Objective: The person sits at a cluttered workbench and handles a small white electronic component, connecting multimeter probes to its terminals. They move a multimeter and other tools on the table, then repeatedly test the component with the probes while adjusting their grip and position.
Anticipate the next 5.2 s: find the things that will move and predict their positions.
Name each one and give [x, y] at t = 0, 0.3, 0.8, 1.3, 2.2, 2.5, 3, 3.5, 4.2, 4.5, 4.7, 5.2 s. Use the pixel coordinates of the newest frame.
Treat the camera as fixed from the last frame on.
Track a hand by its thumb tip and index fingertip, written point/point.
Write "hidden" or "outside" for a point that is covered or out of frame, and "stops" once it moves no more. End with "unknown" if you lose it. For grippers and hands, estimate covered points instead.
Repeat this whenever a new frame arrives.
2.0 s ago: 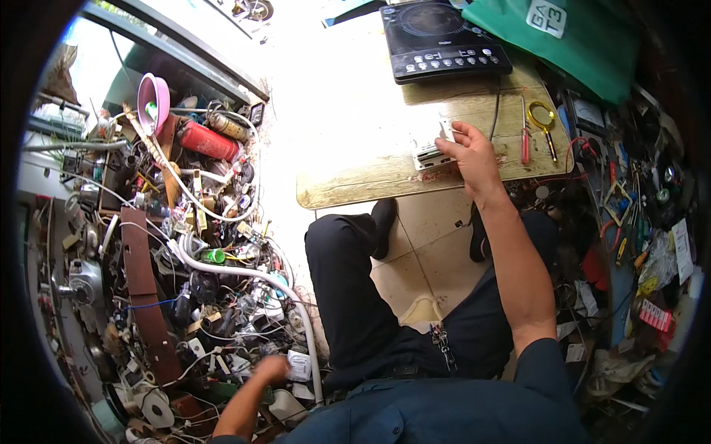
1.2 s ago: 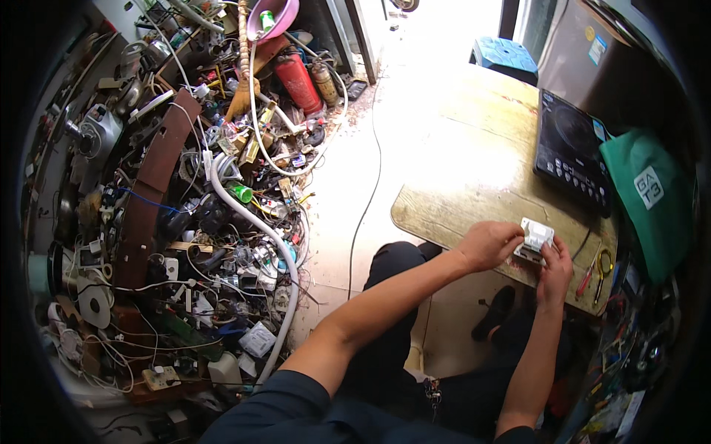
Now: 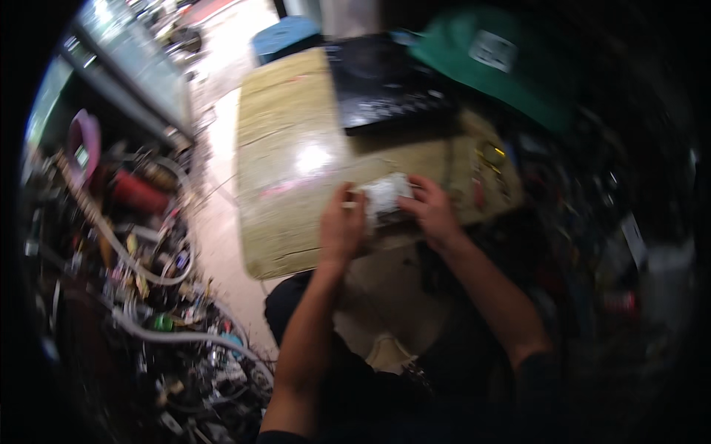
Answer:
white electronic component: [384, 199] [369, 200] [366, 198] [361, 196] [361, 197] [362, 194] [361, 196] [357, 194] [356, 193] [353, 194] [351, 193] [348, 190]
left hand: [362, 195]/[352, 187] [336, 183]/[339, 183] [344, 181]/[355, 181] [339, 180]/[347, 180] [344, 182]/[347, 179] [345, 181]/[347, 178] [344, 183]/[345, 178] [341, 183]/[346, 180] [341, 183]/[345, 181] [339, 184]/[344, 183] stops
right hand: [399, 198]/[402, 178] [384, 201]/[391, 180] [375, 203]/[383, 185] [374, 214]/[382, 190] [370, 216]/[377, 196] [370, 215]/[376, 195] [369, 216]/[376, 194] [364, 216]/[371, 193] [362, 216]/[369, 192] [357, 217]/[366, 193] [356, 216]/[363, 196] [358, 209]/[361, 196]

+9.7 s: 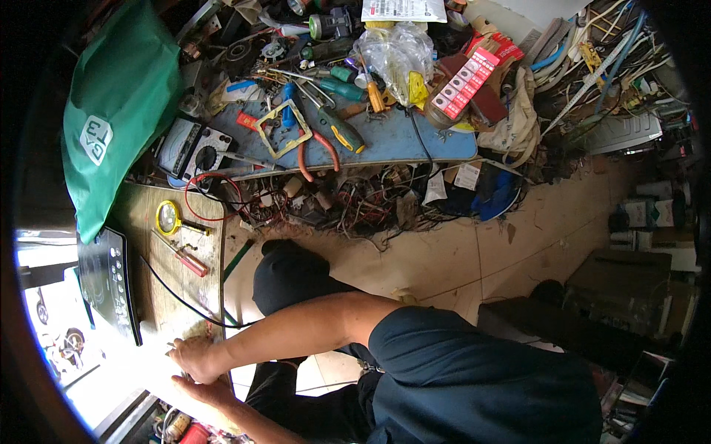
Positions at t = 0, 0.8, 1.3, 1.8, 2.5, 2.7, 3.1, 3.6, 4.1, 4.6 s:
white electronic component: [178, 365] [178, 362] [182, 361] [193, 362] [195, 355] stops
green tote bag: [120, 113] [120, 113] [120, 113] [120, 113] [88, 127] [52, 148] [83, 146] [101, 147] stops
analog multimeter with leads: [193, 152] [193, 152] [193, 152] [193, 152] [193, 152] [193, 152] [193, 152] [193, 152] [187, 167] [175, 209]
yellow magnifying glass: [172, 219] [172, 219] [172, 219] [172, 219] [172, 219] [172, 219] [172, 219] [172, 219] [172, 219] [167, 251]
left hand: [173, 374]/[181, 348] [175, 374]/[176, 357] [189, 368]/[173, 367] [183, 368]/[172, 360] stops
right hand: [195, 373]/[184, 355] [193, 371]/[185, 354] [189, 361]/[177, 347] [181, 357]/[170, 342] [118, 92]/[118, 81] [81, 117]/[76, 106] [122, 158]/[115, 141] [196, 181]/[188, 130] [207, 187]/[181, 137] [189, 227]/[162, 189]

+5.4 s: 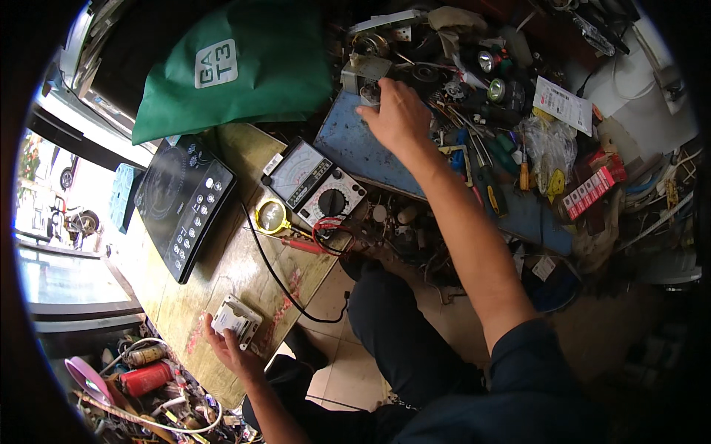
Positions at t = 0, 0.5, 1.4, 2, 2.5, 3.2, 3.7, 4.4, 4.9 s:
small grey jar: [370, 94] [333, 119] [337, 126] stops
small clear plastic packet: [416, 111] [416, 111] hidden hidden [409, 110] [442, 113] [449, 104] [431, 59] [434, 69]
small blue lighter: [418, 106] [418, 106] hidden hidden hidden hidden hidden [444, 78] [443, 86]
right hand: [362, 109]/[381, 94] [334, 126]/[344, 110] [374, 94]/[391, 85] [407, 121]/[402, 115] [429, 111]/[403, 103] [444, 91]/[439, 91] [467, 82]/[456, 81] [454, 66]/[456, 57] [452, 76]/[454, 69]

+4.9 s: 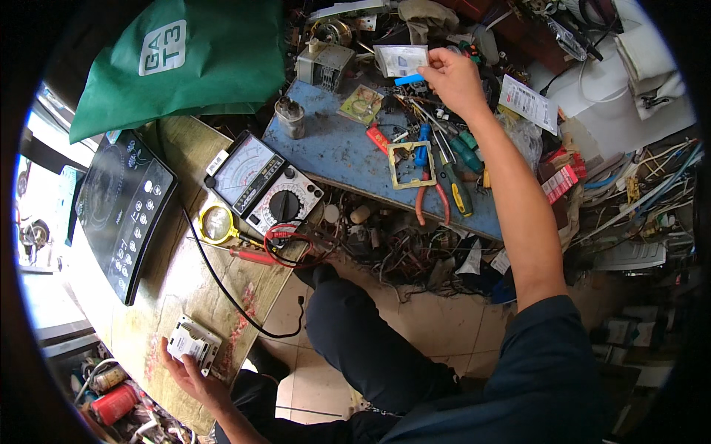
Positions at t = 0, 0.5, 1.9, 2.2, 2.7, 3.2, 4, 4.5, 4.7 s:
small clear plastic packet: [401, 60] hidden hidden hidden hidden hidden [422, 63] [436, 67] [436, 67]
small blue lighter: [409, 79] hidden hidden hidden hidden hidden [370, 108] stops
grey metal box component: [324, 64] [324, 64] [321, 45] [307, 63] [327, 62] stops
right hand: [418, 68]/[421, 62] [371, 105]/[372, 95] [317, 46]/[348, 15] [305, 74]/[332, 36] [377, 77]/[386, 67] [358, 120]/[359, 122] [409, 73]/[415, 56] [456, 111]/[448, 104] [459, 100]/[458, 88]

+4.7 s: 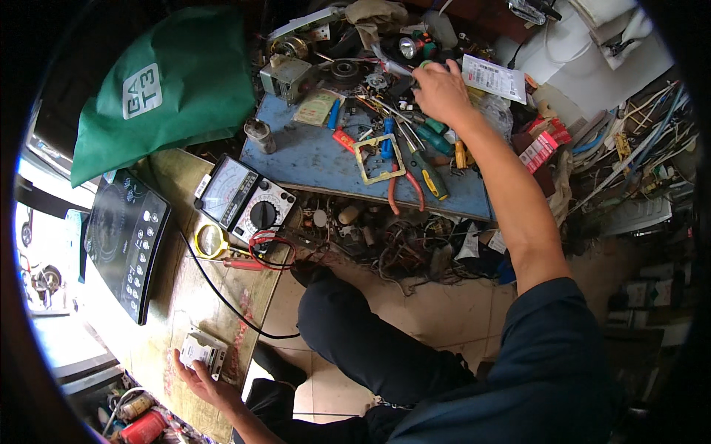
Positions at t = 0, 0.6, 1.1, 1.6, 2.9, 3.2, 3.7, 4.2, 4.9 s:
teal-handled screwdriver: [434, 139] [434, 139] [425, 129] [419, 84] [431, 99] stops
short green-handled screwdriver: [435, 125] [435, 125] [435, 125] [435, 125] [436, 120] [436, 125] [436, 135] [437, 146] [437, 146]
yellowish square plastic frame: [380, 159] [380, 159] [380, 159] [380, 159] [380, 159] [380, 159] [375, 155] [313, 171] [314, 171]
right hand: [421, 89]/[418, 78] [422, 76]/[417, 68] [415, 134]/[420, 124] [422, 89]/[424, 80] [436, 122]/[437, 107] [426, 142]/[434, 128] [381, 176]/[363, 134] [314, 202]/[317, 171] [391, 205]/[391, 196]

